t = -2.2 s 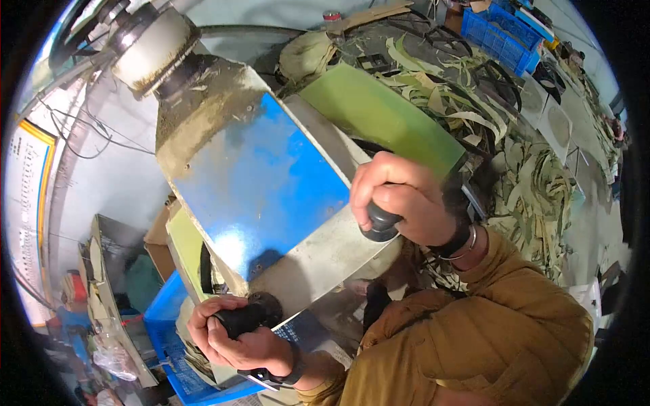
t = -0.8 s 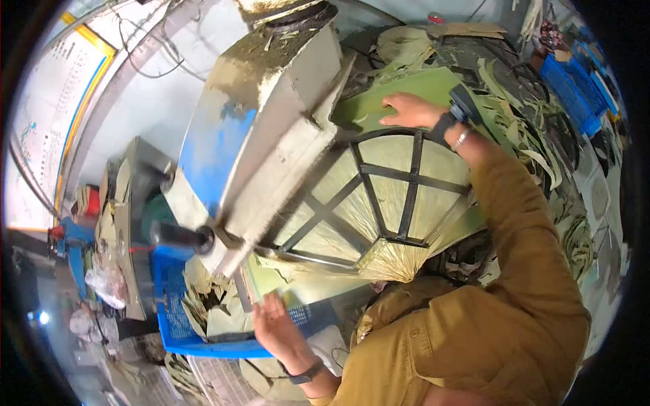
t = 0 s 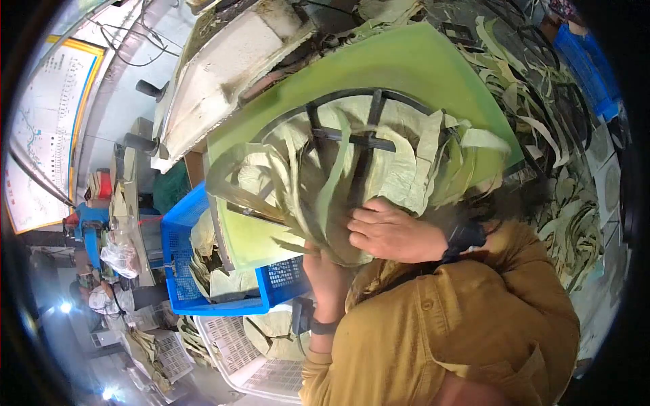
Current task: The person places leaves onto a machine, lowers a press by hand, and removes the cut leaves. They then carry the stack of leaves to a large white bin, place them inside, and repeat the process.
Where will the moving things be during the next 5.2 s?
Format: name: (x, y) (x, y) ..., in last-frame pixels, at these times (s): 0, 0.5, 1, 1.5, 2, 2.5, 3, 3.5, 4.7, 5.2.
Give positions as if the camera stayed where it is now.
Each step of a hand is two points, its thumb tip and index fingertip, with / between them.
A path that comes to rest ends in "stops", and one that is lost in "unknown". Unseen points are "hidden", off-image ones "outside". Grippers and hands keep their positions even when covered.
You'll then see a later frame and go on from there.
black fan-shaped cutting die: (350, 147) (350, 147) (350, 147) (324, 154) (331, 188) (307, 176) (415, 67) (413, 55) (414, 308) hidden
stack of fan-shaped dried leaves: (371, 167) (371, 167) (371, 167) (371, 167) (302, 197) (302, 192) (340, 177) (335, 183) (344, 365) outside
bunch of leaf trimmings: (340, 198) (399, 212) (576, 228) hidden hidden hidden hidden hidden hidden hidden
left hand: (333, 239)/(326, 227) (385, 248)/(382, 233) (467, 226)/(467, 209) (307, 232)/(297, 223) (314, 265)/(307, 258) (290, 273)/(273, 260) (268, 243)/(246, 246) (296, 247)/(294, 243) (332, 375)/(331, 363) outside
right hand: (368, 248)/(364, 239) (430, 238)/(418, 219) unknown

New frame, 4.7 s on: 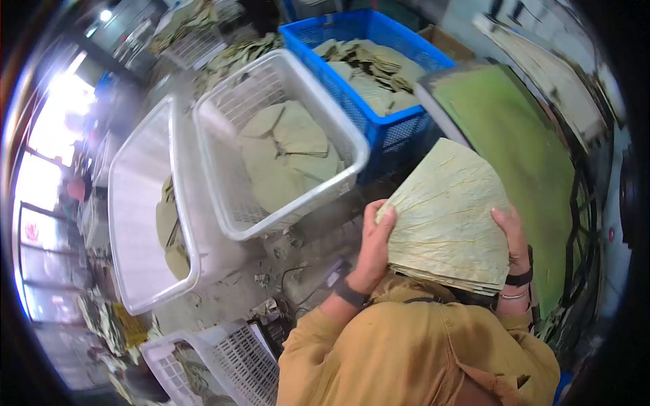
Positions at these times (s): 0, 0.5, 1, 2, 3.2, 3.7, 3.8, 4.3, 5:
stack of fan-shaped dried leaves: (447, 218) (235, 249) (139, 242) (156, 252) hidden hidden hidden (165, 234) (165, 234)
stack of fan-shaped dried leaves: hidden (217, 403) (217, 403) (217, 403) outside outside outside outside (142, 275)
left hand: (389, 208)/(394, 204) (206, 298)/(193, 283) (119, 261)/(111, 257) (146, 214)/(146, 216) outside outside outside outside (173, 342)/(162, 298)
right hand: (496, 207)/(492, 188) (244, 231)/(244, 201) (194, 204)/(195, 206) (208, 219)/(210, 218) (227, 397)/(229, 394) (241, 405)/(241, 400) outside/(240, 405) outside (147, 252)/(133, 204)

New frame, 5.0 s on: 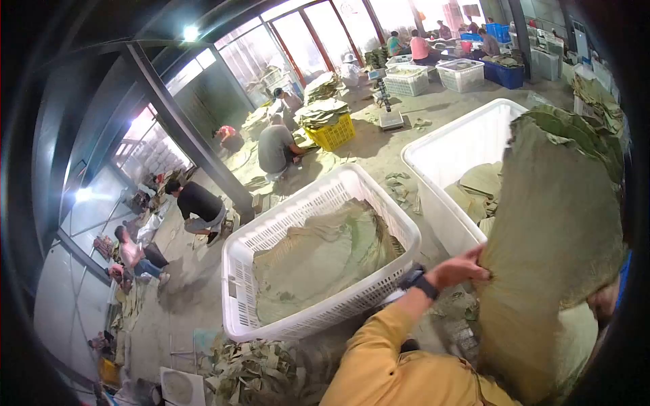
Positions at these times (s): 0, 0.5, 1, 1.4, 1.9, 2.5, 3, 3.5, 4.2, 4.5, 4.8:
stack of fan-shaped dried leaves: (548, 249) (589, 272) hidden hidden hidden hidden hidden hidden hidden hidden hidden
left hand: (487, 276)/(499, 244) (547, 272)/(556, 257) (602, 300)/(605, 297) unknown

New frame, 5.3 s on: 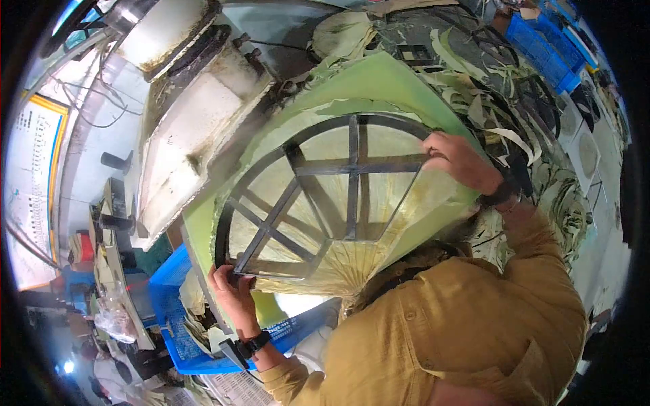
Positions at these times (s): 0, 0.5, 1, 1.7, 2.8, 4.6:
blue and white press swing arm: (193, 137) (193, 137) (194, 138) (235, 189) (296, 181) hidden
black fan-shaped cutting die: (315, 193) (383, 157) stops
left hand: (243, 277)/(229, 267) (175, 267)/(155, 257) (103, 211)/(110, 213) (143, 311)/(154, 300) (238, 319)/(244, 306) (466, 310)/(465, 291)
right hand: (428, 170)/(428, 156) (436, 164)/(426, 129) (464, 243)/(460, 225) (347, 386)/(305, 344) (411, 240)/(393, 249) (490, 344)/(482, 318)

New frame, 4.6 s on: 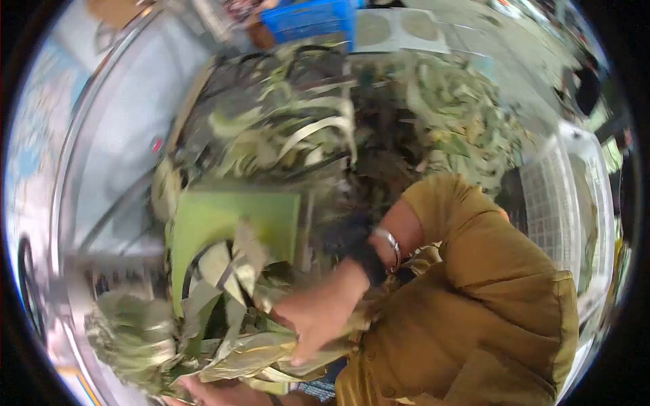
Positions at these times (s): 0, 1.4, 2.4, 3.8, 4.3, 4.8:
black fan-shaped cutting die: (208, 279) (213, 320) (219, 327) (208, 217) (208, 217) hidden
stack of fan-shaped dried leaves: (215, 269) (215, 269) (215, 269) (232, 320) (268, 351) outside
left hand: (190, 368)/(166, 364) (265, 367)/(247, 373) (250, 399)/(232, 403) (284, 333)/(275, 340) (291, 362)/(283, 358) outside
right hand: (302, 366)/(301, 343) (236, 283)/(226, 274) (213, 318)/(223, 307) (242, 286)/(220, 273) (260, 314)/(240, 303) outside

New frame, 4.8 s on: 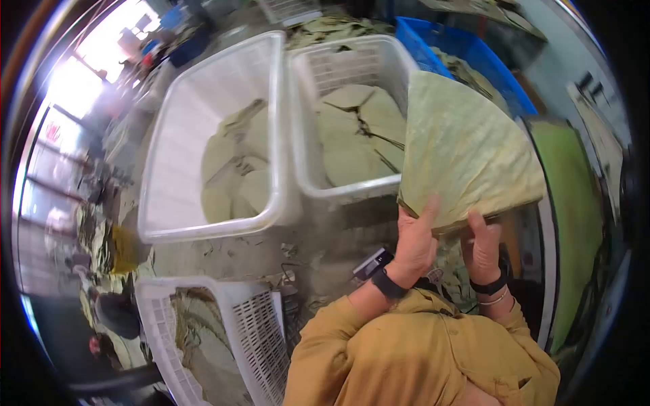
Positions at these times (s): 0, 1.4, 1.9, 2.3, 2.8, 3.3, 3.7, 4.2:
stack of fan-shaped dried leaves: (462, 152) (165, 220) hidden hidden hidden hidden hidden hidden
stack of fan-shaped dried leaves: (208, 345) (208, 345) (226, 369) (234, 373) (215, 367) (147, 377) (208, 307) (544, 50)
left hand: (434, 198)/(424, 179) (186, 383)/(188, 382) (235, 369)/(225, 381) (235, 366)/(227, 378) (235, 369)/(225, 378) outside/(160, 405) (215, 405)/(201, 377) (491, 148)/(472, 115)
right hand: (469, 219)/(470, 194) (124, 191)/(126, 190) (185, 366)/(175, 357) (191, 366)/(182, 358) (194, 387)/(186, 386) (173, 405)/outside outside/(259, 373) (572, 184)/(589, 157)

